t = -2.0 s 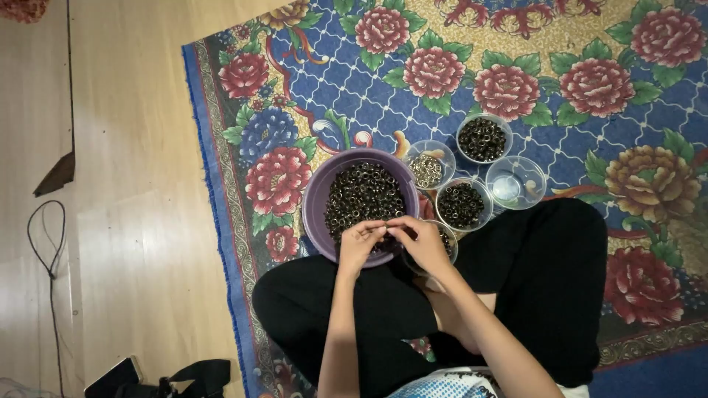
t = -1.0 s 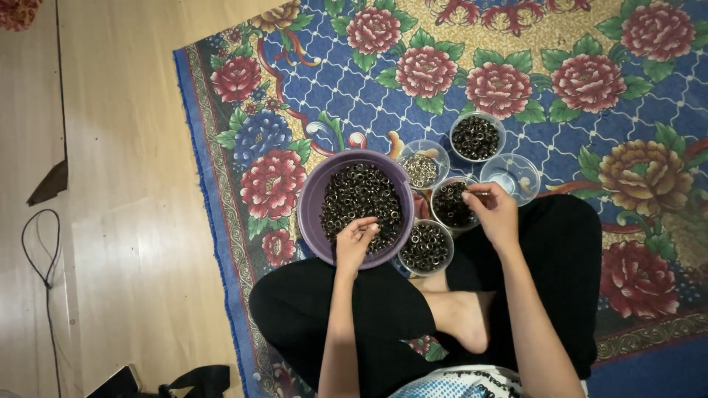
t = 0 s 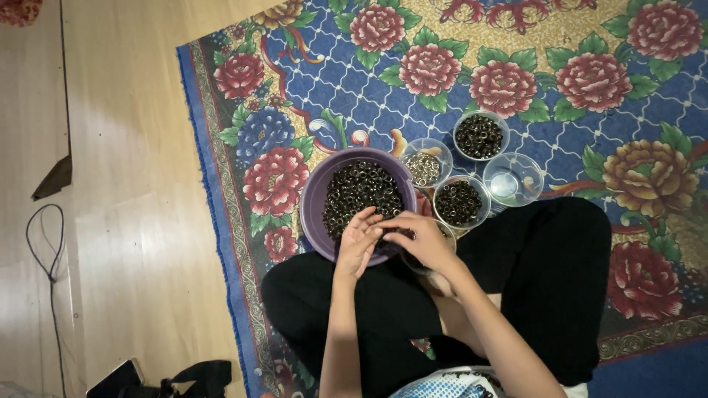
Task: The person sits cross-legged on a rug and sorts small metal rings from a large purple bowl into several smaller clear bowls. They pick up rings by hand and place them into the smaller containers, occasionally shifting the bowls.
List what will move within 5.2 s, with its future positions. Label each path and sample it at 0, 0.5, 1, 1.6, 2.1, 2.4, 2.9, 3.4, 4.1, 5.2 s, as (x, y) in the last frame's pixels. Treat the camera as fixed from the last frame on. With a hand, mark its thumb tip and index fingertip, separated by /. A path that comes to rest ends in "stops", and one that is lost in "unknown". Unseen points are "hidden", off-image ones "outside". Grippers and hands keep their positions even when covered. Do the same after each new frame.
small dark metal ring: (377, 226) (418, 200) hidden hidden hidden hidden hidden hidden hidden hidden
small dark metal ring: hidden hidden hidden hidden hidden (384, 229) (386, 223) (414, 215) hidden hidden
left hand: (382, 233)/(373, 209) (389, 231)/(378, 209) (389, 233)/(378, 210) (389, 237)/(386, 225) (385, 236)/(385, 228) (385, 231)/(387, 225) (385, 228)/(381, 217) (390, 235)/(386, 221) (395, 230)/(386, 215) (393, 227)/(393, 224)
right hand: (384, 237)/(379, 225) (421, 203)/(419, 199) (397, 220)/(395, 215) (420, 196)/(433, 164) (394, 220)/(388, 214) (396, 222)/(388, 214) (391, 228)/(387, 223) (415, 215)/(413, 216) (413, 225)/(411, 217) (420, 233)/(418, 230)

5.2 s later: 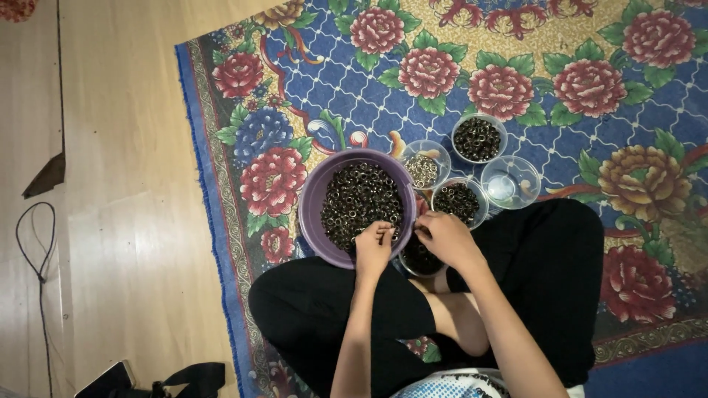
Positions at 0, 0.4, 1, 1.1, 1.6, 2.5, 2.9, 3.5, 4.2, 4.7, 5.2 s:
left hand: (390, 228)/(391, 226) (398, 234)/(396, 228) (391, 233)/(389, 231) (392, 229)/(390, 228) (384, 223)/(392, 222) (398, 232)/(389, 216) (383, 235)/(375, 220) (383, 225)/(382, 222) (384, 225)/(382, 218) (371, 222)/(365, 213) (368, 224)/(369, 210)
right hand: (417, 235)/(415, 232) (398, 231)/(394, 227) (421, 258)/(421, 246) (415, 250)/(416, 239) (401, 232)/(397, 228) (398, 237)/(395, 228) (423, 244)/(420, 238) (401, 230)/(396, 219) (419, 211)/(421, 206) (442, 186)/(445, 170) (380, 206)/(393, 174)

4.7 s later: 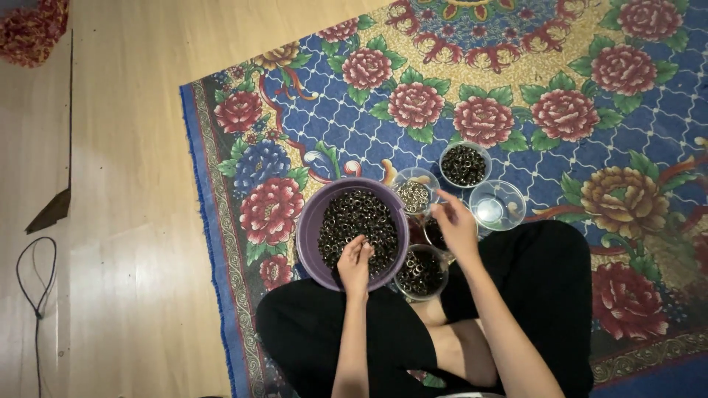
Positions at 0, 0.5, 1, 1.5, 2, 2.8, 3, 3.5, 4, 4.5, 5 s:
left hand: (367, 245)/(361, 237) (364, 247)/(364, 234) (363, 247)/(367, 239) (364, 249)/(369, 242) (366, 248)/(371, 243) (382, 231)/(370, 219) (374, 247)/(364, 231) (396, 266)/(397, 245) (379, 260)/(371, 254) (375, 262)/(376, 260) (387, 260)/(386, 251)
right hand: (432, 210)/(434, 194) (374, 230)/(386, 199) (376, 228)/(387, 200) (381, 226)/(387, 202) (381, 225)/(387, 203) (385, 229)/(384, 201) (391, 219)/(385, 206) (406, 267)/(400, 258) (428, 249)/(421, 257) (413, 247)/(408, 249) (393, 267)/(392, 254)

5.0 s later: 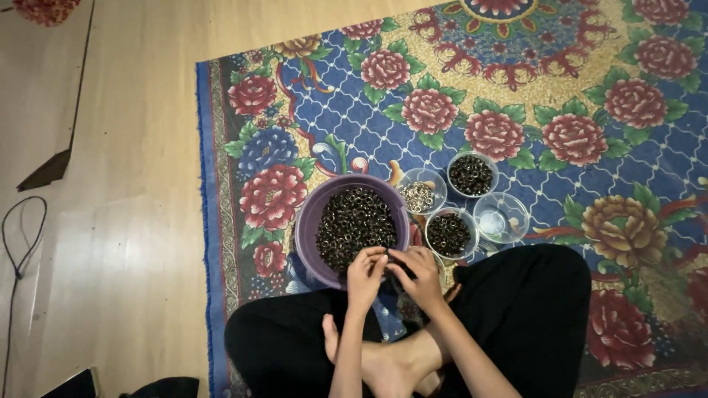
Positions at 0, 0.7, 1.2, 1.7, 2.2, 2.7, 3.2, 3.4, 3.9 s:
small dark metal ring: (387, 252) (419, 239) (422, 237) (416, 236) (423, 237) (440, 236) hidden hidden hidden
left hand: (384, 257)/(384, 249) (378, 319)/(385, 322) (403, 328)/(397, 331) (411, 385)/(414, 389) (393, 261)/(398, 255) (385, 268)/(388, 262) (377, 269)/(381, 265) (379, 265)/(383, 259) (378, 256)/(373, 246)
right hand: (389, 265)/(390, 251) (419, 244)/(419, 238) (421, 241)/(423, 237) (417, 241)/(418, 237) (423, 241)/(419, 236) (445, 241)/(441, 235) (418, 254)/(408, 252) (389, 266)/(383, 257) (441, 234)/(458, 225)

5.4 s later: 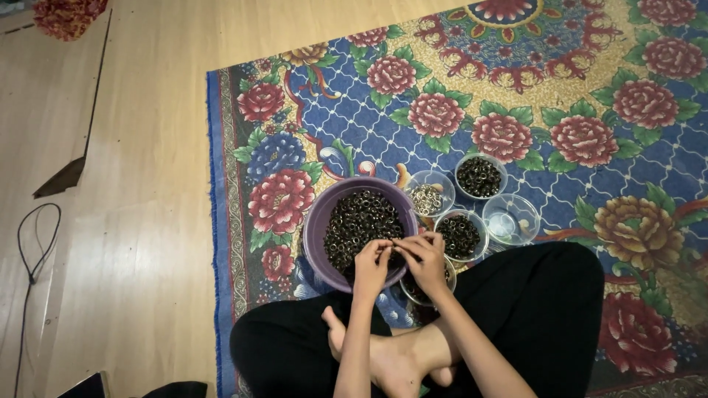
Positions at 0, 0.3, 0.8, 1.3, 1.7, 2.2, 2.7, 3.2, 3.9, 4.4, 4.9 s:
small dark metal ring: (393, 243) (393, 244) (416, 245) hidden hidden hidden hidden hidden hidden hidden hidden
left hand: (389, 248)/(392, 244) (388, 249)/(392, 244) (392, 246)/(392, 239) (408, 253)/(405, 247) (391, 247)/(392, 245) (394, 258)/(390, 248) (395, 258)/(390, 249) (396, 258)/(389, 250) (386, 246)/(387, 238) (398, 248)/(394, 234) (398, 249)/(393, 234)
right hand: (398, 248)/(395, 241) (397, 248)/(395, 244) (420, 250)/(417, 246) (408, 265)/(409, 257) (417, 256)/(418, 248) (427, 270)/(432, 265) (427, 260)/(428, 252) (423, 261)/(424, 255) (470, 235)/(476, 220) (412, 258)/(413, 243) (425, 251)/(429, 248)

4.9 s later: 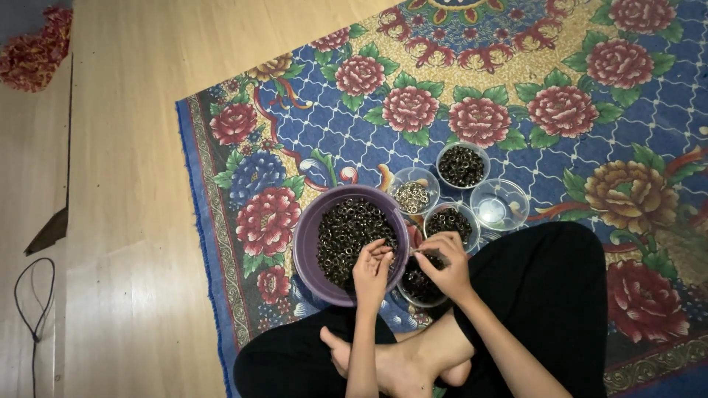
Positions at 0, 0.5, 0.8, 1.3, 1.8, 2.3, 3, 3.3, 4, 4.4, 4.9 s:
left hand: (389, 254)/(382, 240) (389, 254)/(381, 240) (399, 260)/(394, 245) (400, 256)/(392, 243) (384, 260)/(370, 248) (388, 252)/(386, 246) (395, 254)/(389, 242) (393, 253)/(386, 240) (405, 262)/(398, 242) (393, 255)/(384, 234) (398, 257)/(386, 233)
right hand: (416, 253)/(419, 250) (430, 237)/(437, 225) (406, 261)/(406, 254) (424, 242)/(428, 231) (444, 231)/(450, 220) (411, 251)/(409, 240) (420, 249)/(415, 249) (406, 261)/(404, 252) (406, 262)/(402, 257) (444, 232)/(454, 221) (410, 253)/(407, 246)

